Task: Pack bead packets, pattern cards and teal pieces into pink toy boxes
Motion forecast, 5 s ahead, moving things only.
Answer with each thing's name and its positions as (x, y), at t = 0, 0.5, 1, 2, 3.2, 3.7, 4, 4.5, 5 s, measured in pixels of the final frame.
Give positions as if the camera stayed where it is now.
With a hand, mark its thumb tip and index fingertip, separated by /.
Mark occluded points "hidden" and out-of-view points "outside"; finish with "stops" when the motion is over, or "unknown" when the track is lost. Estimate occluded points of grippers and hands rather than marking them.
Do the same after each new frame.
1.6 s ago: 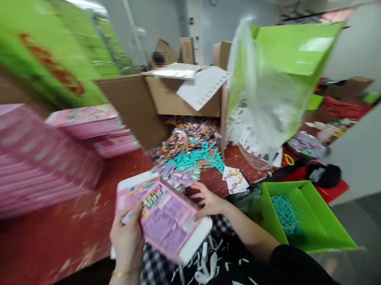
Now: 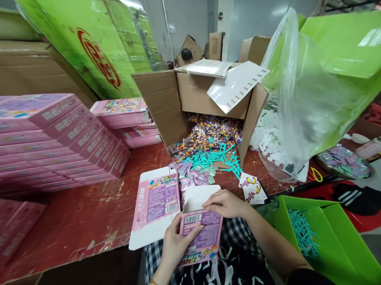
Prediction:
pink toy box: (201, 231) (167, 229) (144, 213) (145, 206) stops
clear packet of colorful beads: hidden hidden hidden (207, 222) (201, 210) (206, 209) (206, 212) (209, 206) (199, 235)
white pattern card: (250, 185) (250, 185) (250, 185) (248, 183) hidden (275, 149) (276, 146) (232, 197) (197, 205)
left hand: (200, 226)/(192, 219) (164, 225)/(152, 224) (139, 197)/(122, 196) (211, 216)/(210, 207) (206, 207)/(204, 202) (210, 204)/(210, 201) (209, 206)/(209, 202) (210, 201)/(211, 198) (199, 207)/(200, 206)
right hand: (206, 211)/(202, 210) (227, 186)/(227, 186) (224, 173)/(222, 171) (247, 178)/(251, 172) unknown

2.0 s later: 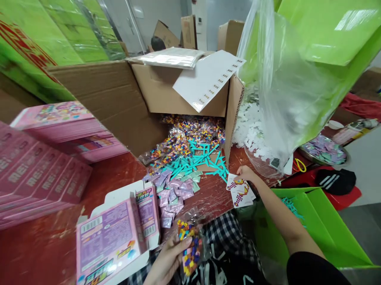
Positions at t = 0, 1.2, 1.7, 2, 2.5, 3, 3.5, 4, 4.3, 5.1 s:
pink toy box: (110, 241) (110, 241) (110, 241) (110, 241) (110, 241) (110, 241) (110, 241) (110, 241) (116, 245) outside
clear packet of colorful beads: (190, 244) (184, 228) (190, 226) (190, 229) (192, 223) (181, 261) hidden hidden hidden hidden
white pattern card: (237, 184) hidden (261, 144) (262, 141) (218, 207) (178, 223) (173, 230) (149, 226) (108, 182) (130, 282)
teal plastic piece: hidden hidden hidden hidden hidden (203, 161) (169, 216) (148, 215) (108, 178) outside
left hand: (194, 238)/(195, 222) (189, 225)/(188, 216) (193, 220)/(194, 214) (193, 222)/(194, 214) (192, 218)/(195, 212) (180, 228)/(182, 224) (176, 228)/(181, 217) (144, 240)/(132, 224) (115, 248)/(74, 252) (147, 284)/(144, 274)

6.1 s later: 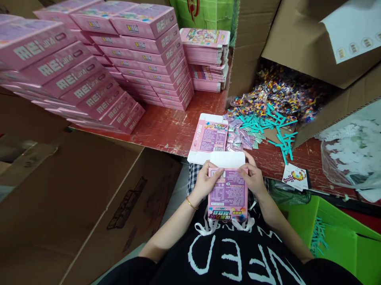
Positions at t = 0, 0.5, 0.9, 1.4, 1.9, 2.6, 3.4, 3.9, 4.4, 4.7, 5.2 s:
pink toy box: (227, 192) (230, 193) (231, 187) (159, 132) stops
left hand: (223, 170)/(216, 170) (221, 163)/(220, 165) (229, 181)/(218, 163) (145, 123)/(134, 119) (193, 175)/(189, 171) (210, 182)/(213, 180) (213, 187)/(215, 186) (210, 192)/(212, 191) (211, 190)/(213, 189) (214, 185)/(216, 184) (223, 177)/(224, 177)
right hand: (238, 169)/(238, 167) (241, 162)/(236, 161) (245, 166)/(242, 158) (231, 173)/(229, 171) (230, 186)/(228, 183) (230, 190)/(229, 185) (236, 182)/(234, 180) (234, 181)/(232, 179) (234, 180)/(232, 178) (235, 181)/(233, 179) (241, 187)/(238, 188)

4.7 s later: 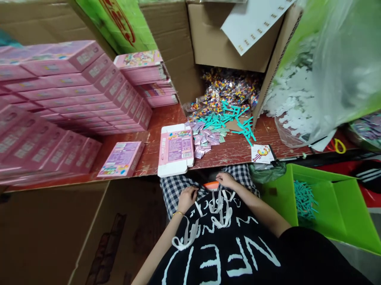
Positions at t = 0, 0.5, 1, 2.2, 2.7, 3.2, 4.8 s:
pink toy box: (176, 149) (176, 149) (176, 149) (176, 149) (176, 149) (176, 149) (203, 163)
left hand: (196, 190)/(199, 189) (204, 179)/(206, 180) (206, 179)/(208, 179) (205, 176)/(206, 177) (205, 178)/(206, 178) (197, 184)/(202, 181) unknown
right hand: (217, 179)/(215, 178) (224, 183)/(222, 184) (223, 182)/(222, 185) (254, 167)/(254, 165) unknown

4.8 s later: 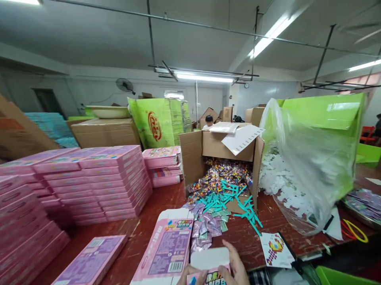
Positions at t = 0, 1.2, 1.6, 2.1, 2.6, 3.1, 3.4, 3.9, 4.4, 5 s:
pink toy box: (208, 272) (210, 243) outside outside (214, 279) (166, 257) (169, 253) stops
right hand: (221, 265)/(217, 262) (242, 248)/(235, 243) outside (228, 227)/(231, 224) (227, 240)/(224, 233) (287, 243)/(290, 242) (318, 261)/(317, 243) (318, 269)/(313, 244) (316, 267)/(312, 244) (296, 236)/(297, 242)

